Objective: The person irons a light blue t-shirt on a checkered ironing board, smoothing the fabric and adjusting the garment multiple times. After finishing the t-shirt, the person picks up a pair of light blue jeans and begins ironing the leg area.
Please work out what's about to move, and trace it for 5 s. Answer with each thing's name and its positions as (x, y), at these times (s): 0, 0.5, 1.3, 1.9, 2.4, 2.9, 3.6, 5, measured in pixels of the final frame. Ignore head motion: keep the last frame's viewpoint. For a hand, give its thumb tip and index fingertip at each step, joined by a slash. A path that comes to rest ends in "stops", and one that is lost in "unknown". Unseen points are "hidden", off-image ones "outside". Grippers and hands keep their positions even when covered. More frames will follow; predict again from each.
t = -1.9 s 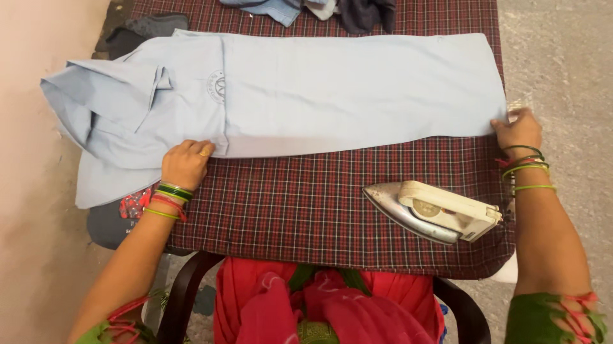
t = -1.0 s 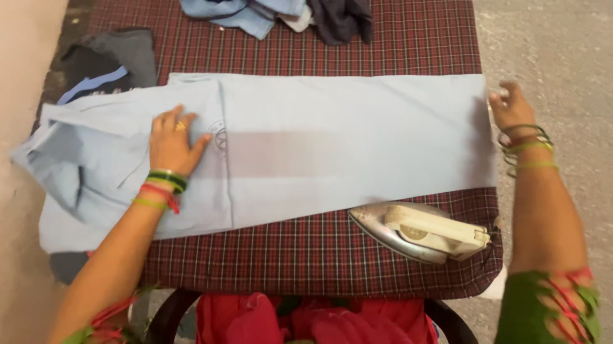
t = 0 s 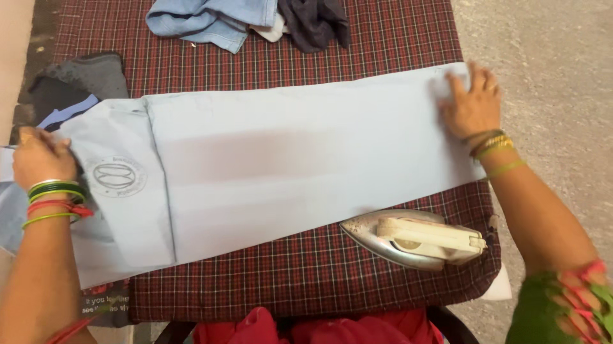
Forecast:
light blue trousers: (244, 167) (236, 177) stops
cream and steel clothes iron: (417, 240) (417, 240) (371, 255) (227, 221) (200, 138) (230, 207) (237, 155) (277, 202)
left hand: (72, 143)/(57, 143) (261, 193)/(248, 159) (242, 256)/(229, 223) (256, 272)/(234, 257) (246, 260)/(234, 261) (203, 183)/(199, 161) (212, 166)/(203, 142) (246, 176)/(233, 149)
right hand: (442, 103)/(450, 74) (437, 150)/(445, 123) (362, 253)/(350, 215) (211, 202)/(202, 179) (182, 107)/(175, 87) (219, 189)/(211, 163) (220, 142)/(218, 104) (266, 195)/(259, 154)

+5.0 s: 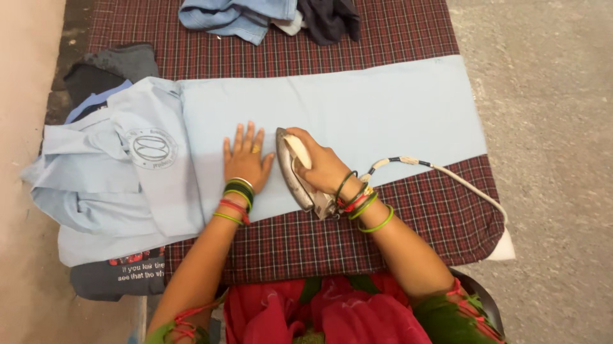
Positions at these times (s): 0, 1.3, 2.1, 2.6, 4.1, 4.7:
cream and steel clothes iron: (304, 172) (357, 111) (385, 161) (393, 83) (460, 120) (425, 99)
left hand: (269, 154)/(257, 128) (273, 152)/(265, 127) (273, 151)/(266, 128) (274, 150)/(267, 127) (239, 141)/(226, 117) (258, 155)/(245, 127)
right hand: (296, 163)/(289, 125) (356, 100)/(358, 67) (384, 155)/(375, 115) (391, 69)/(400, 31) (461, 110)/(462, 97) (424, 92)/(446, 80)

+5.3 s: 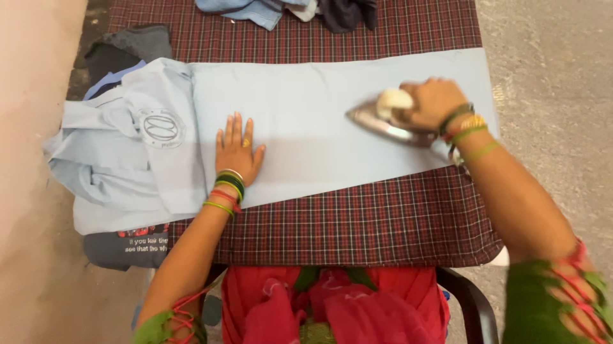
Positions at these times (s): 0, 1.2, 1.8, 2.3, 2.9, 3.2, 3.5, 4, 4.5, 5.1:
cream and steel clothes iron: (395, 118) (320, 149) (269, 87) (272, 171) (242, 88) (265, 129) (314, 179) (317, 76) (371, 161) (464, 73)
left hand: (264, 148)/(249, 120) (248, 163)/(228, 137) (229, 159)/(228, 141) (223, 165)/(200, 139) (238, 161)/(216, 138) (235, 156)/(216, 133) (255, 150)/(239, 125) (266, 147)/(250, 121) stops
right hand: (393, 115)/(405, 102) (318, 148)/(325, 132) (268, 70)/(277, 63) (265, 164)/(267, 151) (243, 65)/(244, 60) (257, 128)/(264, 111) (310, 172)/(318, 157) (311, 56)/(329, 53) (369, 153)/(383, 140) (466, 56)/(491, 51)

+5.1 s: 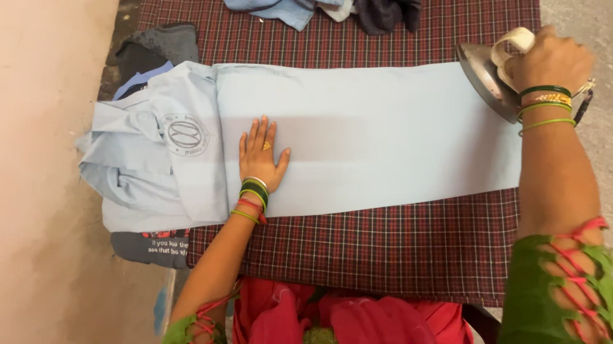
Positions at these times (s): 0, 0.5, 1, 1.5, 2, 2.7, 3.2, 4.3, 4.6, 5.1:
cream and steel clothes iron: (506, 78) (434, 161) (424, 78) (415, 157) (524, 116) (446, 171) (401, 102) (463, 140) (466, 117) (380, 167)
left hand: (286, 150)/(271, 123) (285, 151)/(269, 123) (286, 150)/(271, 123) (285, 148)/(269, 121) (286, 149)/(271, 121) (298, 156)/(280, 127) (318, 167)/(302, 134) (114, 190)/(94, 190) (103, 193)/(108, 198) (99, 193)/(68, 191)
right hand: (509, 60)/(540, 55) (434, 158)/(451, 141) (423, 57)/(445, 54) (410, 149)/(434, 140) (530, 101)/(562, 101) (437, 166)/(468, 158) (399, 83)/(421, 81) (462, 130)/(493, 134) (476, 109)/(495, 104) (372, 166)/(392, 152)

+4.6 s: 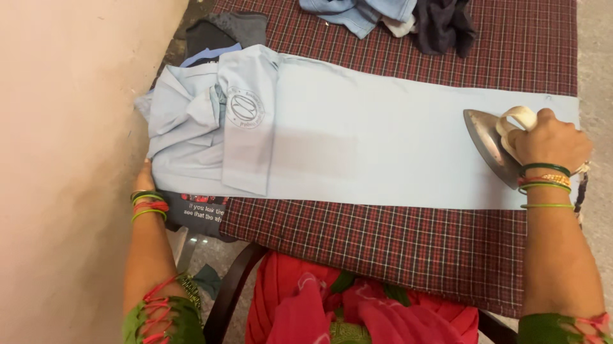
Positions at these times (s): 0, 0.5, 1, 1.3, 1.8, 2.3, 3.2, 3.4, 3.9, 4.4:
light blue trousers: (350, 136) (343, 131) (337, 134) (339, 130) (360, 148) (364, 136) (362, 133) (348, 138) (347, 137) (339, 139)
cream and steel clothes iron: (508, 145) (418, 176) (397, 108) (402, 144) (400, 222) stops
left hand: (149, 151)/(151, 159) (147, 150)/(121, 143) (149, 138)/(149, 134) (110, 97)/(109, 104) (469, 99)/(503, 29) (272, 106)/(269, 82) (295, 124)/(289, 99) (298, 129)/(292, 104) (314, 69)/(311, 50) (334, 101)/(336, 67)
right hand: (521, 138)/(541, 136) (415, 171)/(437, 161) (403, 92)/(415, 90) (400, 132)/(418, 126) (437, 207)/(433, 153) outside outside outside (588, 111)/(594, 110) (594, 139)/(594, 136)

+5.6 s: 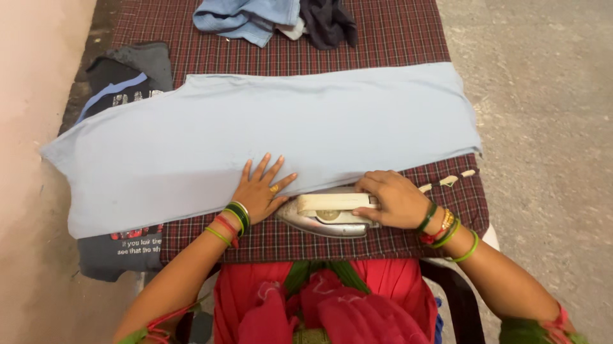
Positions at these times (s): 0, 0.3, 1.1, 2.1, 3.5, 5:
cream and steel clothes iron: (329, 213) (326, 219) (346, 223) (346, 223) (346, 223) (252, 105)
left hand: (286, 199)/(294, 174) (282, 198)/(286, 182) (265, 194)/(260, 191) (259, 206)/(255, 193) (154, 207)/(149, 200) (222, 179)/(210, 153)
right hand: (356, 211)/(358, 193) (345, 228)/(345, 212) (385, 167)/(386, 163) (435, 147)/(440, 142) (474, 148)/(475, 146) (247, 97)/(246, 76)

